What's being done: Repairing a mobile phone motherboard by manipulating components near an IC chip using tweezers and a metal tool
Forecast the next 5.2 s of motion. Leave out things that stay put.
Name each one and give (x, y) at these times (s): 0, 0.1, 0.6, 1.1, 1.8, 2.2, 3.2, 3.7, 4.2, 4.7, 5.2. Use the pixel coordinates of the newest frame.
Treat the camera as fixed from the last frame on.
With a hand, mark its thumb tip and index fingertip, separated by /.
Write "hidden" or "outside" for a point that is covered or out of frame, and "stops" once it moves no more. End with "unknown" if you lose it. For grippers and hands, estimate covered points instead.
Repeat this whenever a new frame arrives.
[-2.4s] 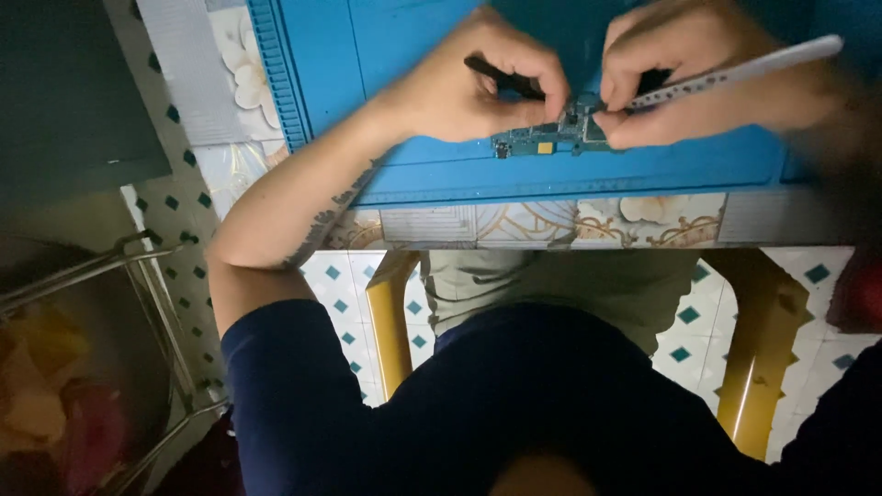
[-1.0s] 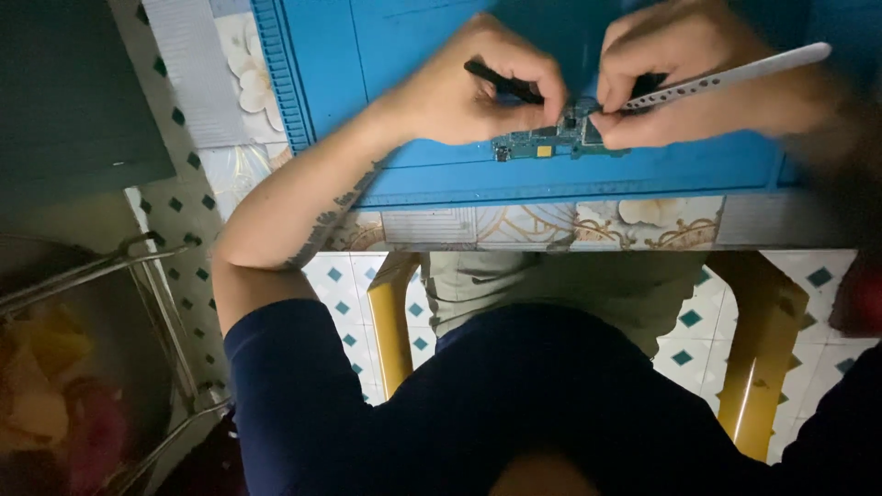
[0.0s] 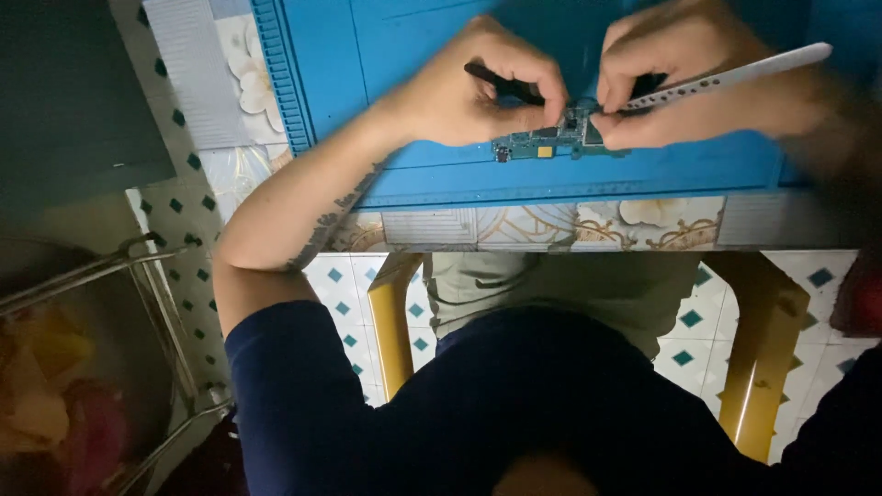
silver perforated tweezers: (708, 83) (706, 87) (705, 83) (708, 83) (711, 81) (715, 81) (709, 86) (708, 81) (722, 67) (721, 67) (709, 94)
right hand: (595, 128)/(621, 114) (595, 137)/(619, 120) (592, 128)/(613, 110) (592, 128)/(618, 115) (597, 125)/(618, 112) (598, 132)/(622, 114) (595, 129)/(618, 118) (588, 118)/(617, 111) (600, 126)/(621, 108) (620, 119)/(622, 91) (633, 135)/(620, 110)

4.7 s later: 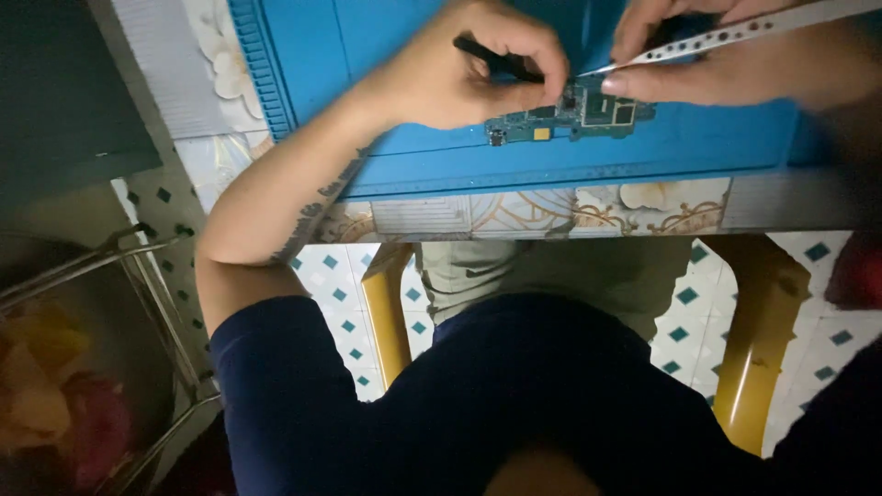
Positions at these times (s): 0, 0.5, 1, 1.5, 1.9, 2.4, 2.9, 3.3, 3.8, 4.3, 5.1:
silver perforated tweezers: (730, 33) (718, 63) (725, 82) (722, 91) (723, 90) (724, 87) (725, 83) (725, 87) stops
right hand: (622, 94)/(623, 63) (636, 110)/(622, 84) (624, 122)/(638, 99) (616, 121)/(631, 98) (616, 119)/(627, 96) (626, 120)/(631, 97) (625, 119)/(636, 94) (624, 125)/(632, 100) (622, 125)/(633, 100) (618, 123)/(627, 95) (615, 119)/(628, 95)

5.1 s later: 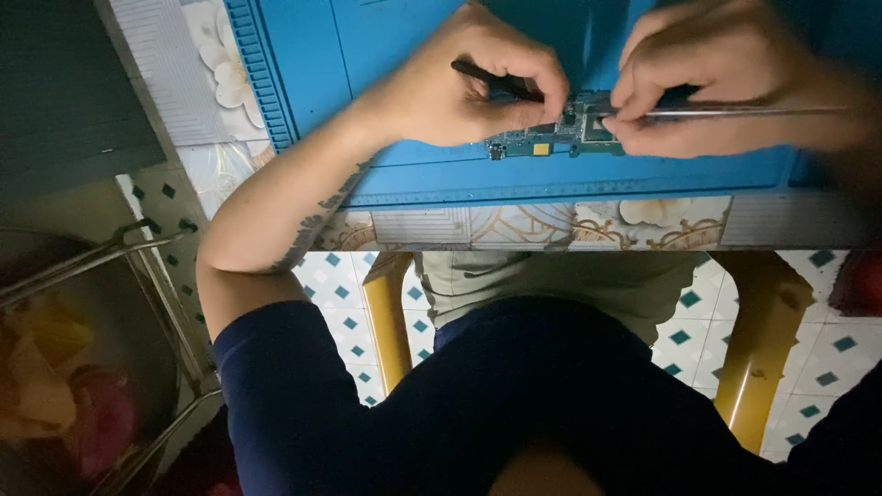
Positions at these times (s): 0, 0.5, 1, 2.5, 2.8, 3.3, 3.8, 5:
silver perforated tweezers: (721, 112) (717, 117) (723, 113) (729, 107) (728, 107) (726, 111) (721, 112) (737, 37)
left hand: (566, 115)/(557, 119) (569, 115)/(559, 119) (565, 119)/(559, 119) (563, 116)/(557, 120) (564, 116)/(555, 120) (560, 114)/(558, 118) (567, 115)/(557, 118) (562, 110)/(564, 101)
right hand: (617, 137)/(630, 114) (611, 139)/(628, 124) (608, 132)/(630, 116) (618, 134)/(635, 115) (617, 136)/(637, 117) (617, 139)/(630, 116) (614, 138)/(626, 118) (631, 52)/(637, 22)

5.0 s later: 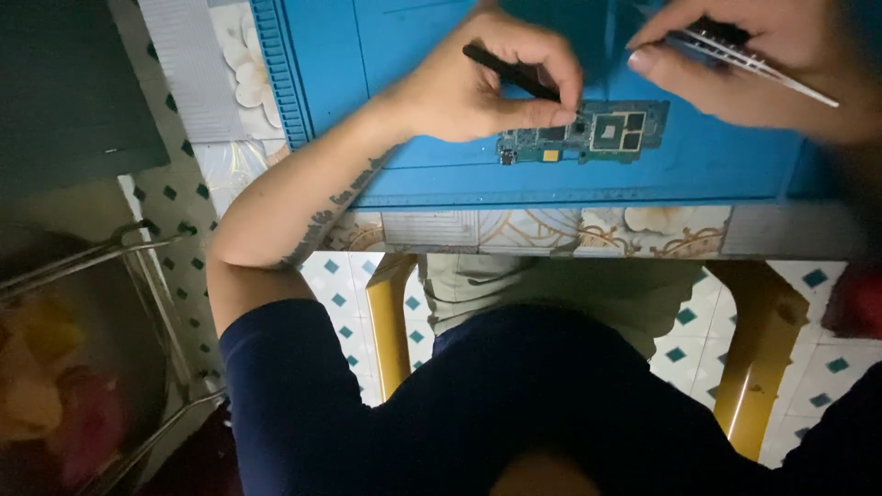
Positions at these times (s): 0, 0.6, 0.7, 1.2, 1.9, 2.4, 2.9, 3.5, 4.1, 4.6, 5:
silver perforated tweezers: (737, 58) (724, 60) (727, 61) (724, 62) (724, 62) (720, 64) (715, 66) stops
left hand: (574, 119)/(576, 110) (577, 121)/(575, 108) (579, 118)/(577, 108) (578, 121)/(573, 111) (573, 119)/(580, 106) (577, 117)/(584, 104) (578, 114)/(585, 101) (576, 111)/(583, 97) (574, 113)/(589, 97) stops

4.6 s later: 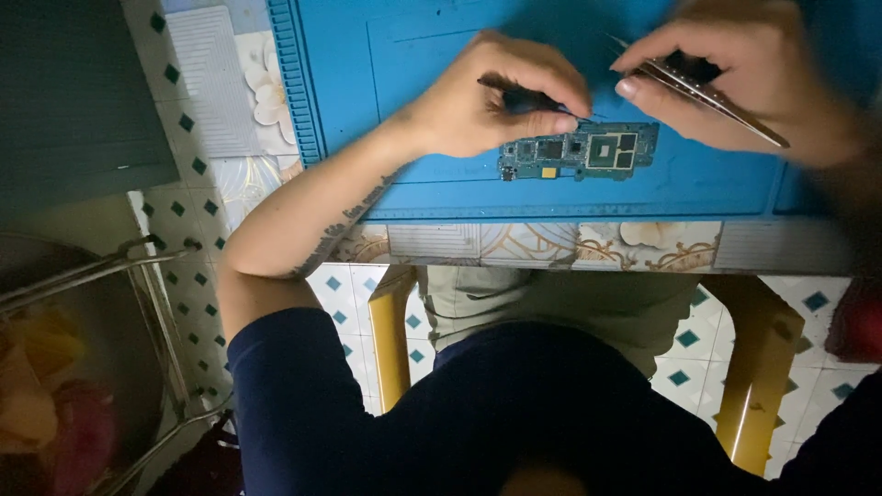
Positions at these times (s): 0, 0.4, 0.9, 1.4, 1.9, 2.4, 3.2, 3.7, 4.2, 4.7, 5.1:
silver perforated tweezers: (700, 92) (699, 91) (717, 78) (697, 88) (712, 94) (709, 136) (717, 138) stops
left hand: (573, 127)/(589, 114) (573, 131)/(586, 116) (574, 132)/(587, 117) (574, 131)/(587, 116) (567, 143)/(576, 123) (565, 144)/(569, 128) (569, 139)/(572, 136) stops
right hand: (619, 90)/(622, 66) (624, 91)/(622, 68) (645, 60)/(631, 46) (623, 86)/(625, 59) (627, 88)/(625, 65) (621, 158)/(637, 139) (620, 165)/(640, 143) (619, 167)/(644, 148) (627, 166)/(643, 147) (621, 160)/(642, 141) (629, 170)/(644, 147)

